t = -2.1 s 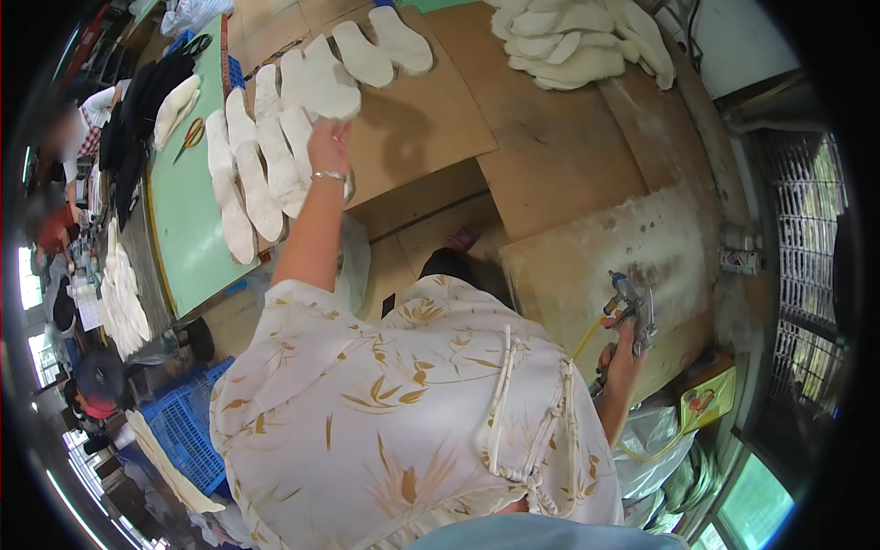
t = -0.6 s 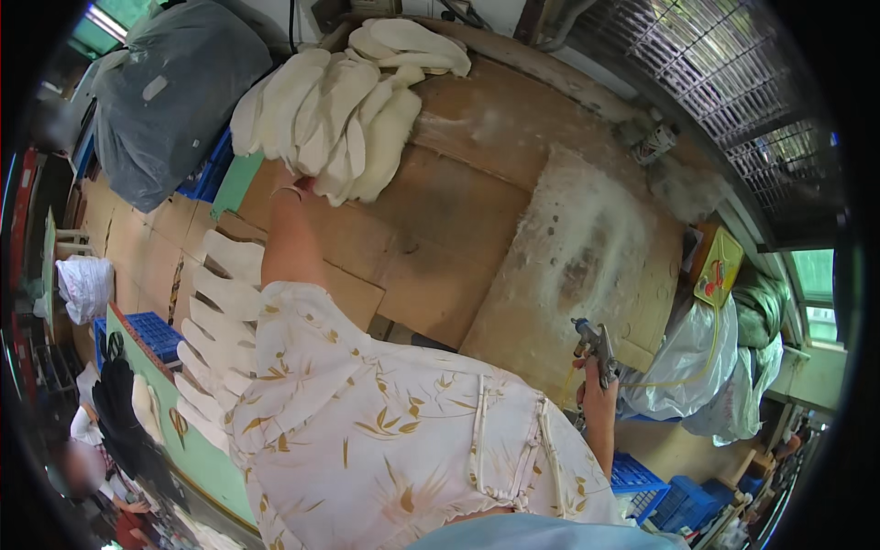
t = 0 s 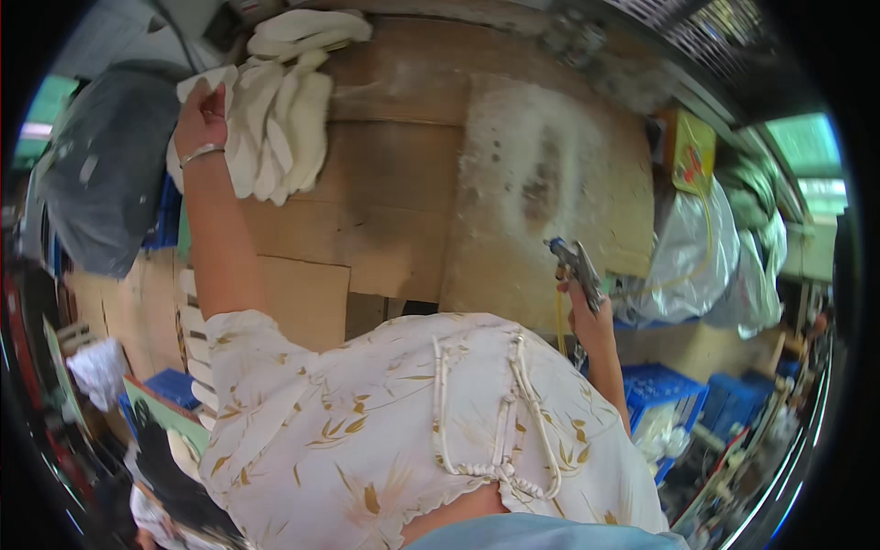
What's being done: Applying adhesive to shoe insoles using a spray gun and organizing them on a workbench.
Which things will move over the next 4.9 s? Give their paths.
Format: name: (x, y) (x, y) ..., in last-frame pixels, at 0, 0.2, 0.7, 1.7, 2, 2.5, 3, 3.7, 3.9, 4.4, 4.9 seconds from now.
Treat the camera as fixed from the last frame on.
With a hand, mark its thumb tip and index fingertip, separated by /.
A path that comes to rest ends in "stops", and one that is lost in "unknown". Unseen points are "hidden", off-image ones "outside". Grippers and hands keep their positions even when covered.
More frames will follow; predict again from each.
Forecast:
metal spray gun: (579, 269) (590, 283) (641, 339) (607, 277) (618, 245) (624, 224) (602, 265) (590, 300) (600, 283) (625, 231) (604, 290)
white shoe insole: (206, 91) (347, 25) (546, 152) (528, 188) stops
left hand: (204, 85)/(204, 88) outside (529, 179)/(524, 174) (514, 244)/(511, 249) stops
right hand: (574, 283)/(566, 288) (583, 298)/(575, 301) (633, 350)/(621, 346) (599, 290)/(598, 293) (607, 256)/(606, 265) (614, 234)/(612, 249) (592, 279)/(593, 286) (584, 315)/(587, 319) (592, 297)/(594, 302) (617, 241)/(615, 255) (597, 304)/(598, 309)

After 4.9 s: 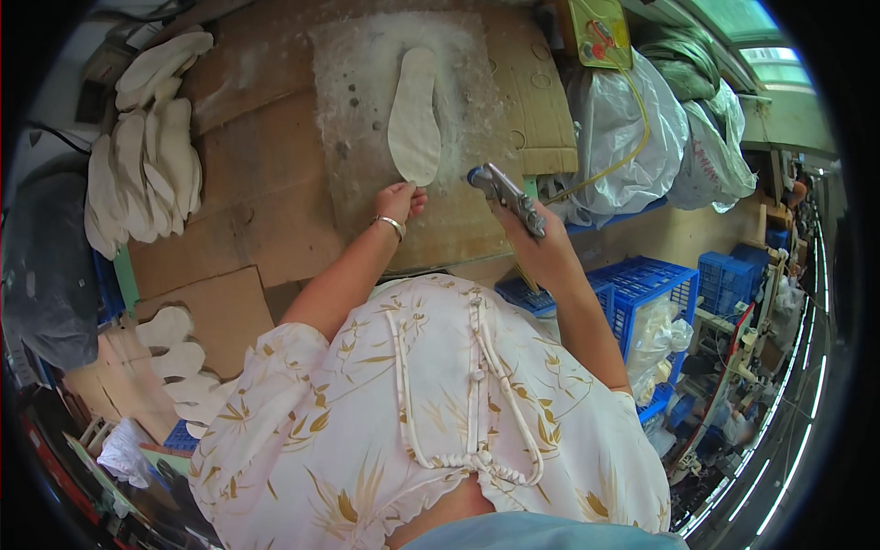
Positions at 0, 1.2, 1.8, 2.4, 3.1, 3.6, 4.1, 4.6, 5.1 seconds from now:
metal spray gun: (509, 197) (471, 178) (426, 184) (439, 177) (475, 176) (521, 174) (558, 216) (525, 209) (516, 178)
white shoe insole: (415, 118) (153, 291) (214, 376) (231, 360) stops
white shoe insole: hidden hidden hidden hidden (111, 190) (135, 80) (424, 84) (424, 113) (426, 113)
left hand: (414, 183)/(417, 186) (159, 318)/(158, 303) (246, 354)/(247, 354) (302, 316)/(309, 313) (125, 205)/(133, 207) (153, 68)/(155, 67) (410, 128)/(401, 124) (427, 176)/(425, 181) (423, 178)/(423, 181)
right hand: (502, 216)/(511, 221) (480, 193)/(469, 186) (441, 198)/(434, 196) (451, 190)/(445, 188) (478, 189)/(471, 187) (513, 189)/(504, 201) (552, 231)/(540, 232) (524, 232)/(525, 224) (508, 198)/(517, 203)

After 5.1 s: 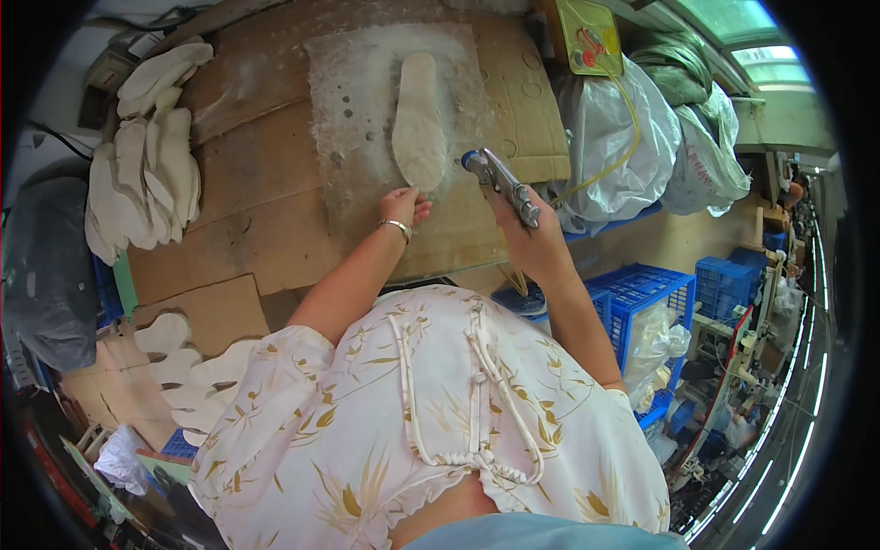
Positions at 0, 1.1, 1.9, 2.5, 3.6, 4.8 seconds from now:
metal spray gun: (503, 184) (510, 142) (501, 218) (517, 149) (514, 160) (468, 160)
white shoe insole: (418, 124) (418, 124) (421, 129) (422, 127) (421, 125) (195, 371)
left hand: (416, 188)/(416, 190) (417, 188)/(418, 191) (415, 189)/(416, 190) (416, 188)/(416, 190) (415, 186)/(416, 187) (226, 337)/(226, 334)
right hand: (495, 204)/(505, 209) (504, 159)/(512, 175) (496, 238)/(504, 238) (508, 166)/(518, 180) (508, 179)/(514, 185) (479, 170)/(472, 174)

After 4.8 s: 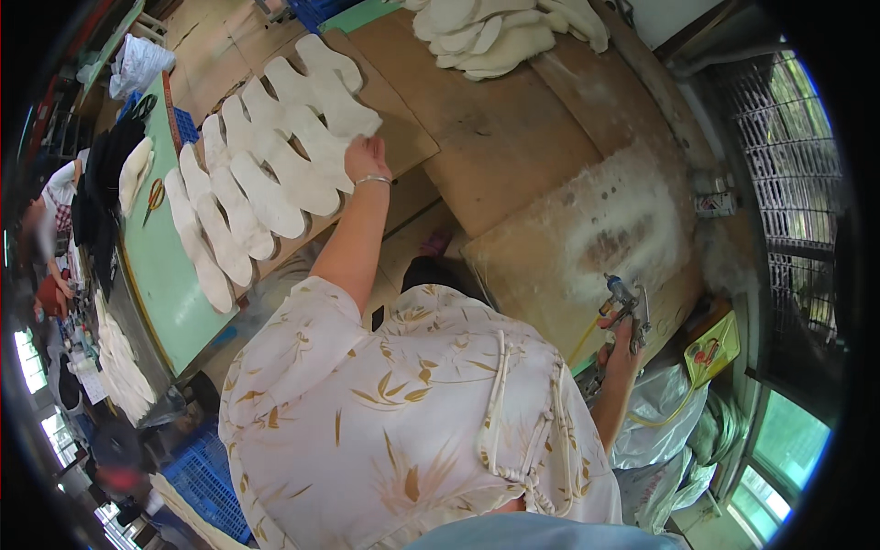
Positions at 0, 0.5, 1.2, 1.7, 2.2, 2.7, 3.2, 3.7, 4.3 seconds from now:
metal spray gun: (630, 308) (626, 314) (643, 338) (633, 338) (615, 384) (626, 369) (609, 346) (619, 325) (662, 295)
white shoe insole: (342, 109) (363, 132) (392, 129) (416, 127) stops
white shoe insole: hidden hidden outside outside (666, 211) (616, 238) stops
left hand: (361, 136)/(361, 135) (390, 175)/(394, 172) (433, 31)/(434, 41) outside (640, 210)/(638, 203) (572, 263)/(567, 264) (564, 262)/(561, 263) stops
right hand: (628, 319)/(618, 315) (625, 325)/(615, 321) (641, 346)/(630, 341) (628, 340)/(614, 338) (610, 385)/(594, 380) (618, 375)/(608, 372) (600, 349)/(595, 354) (609, 329)/(601, 339) (655, 295)/(644, 306)

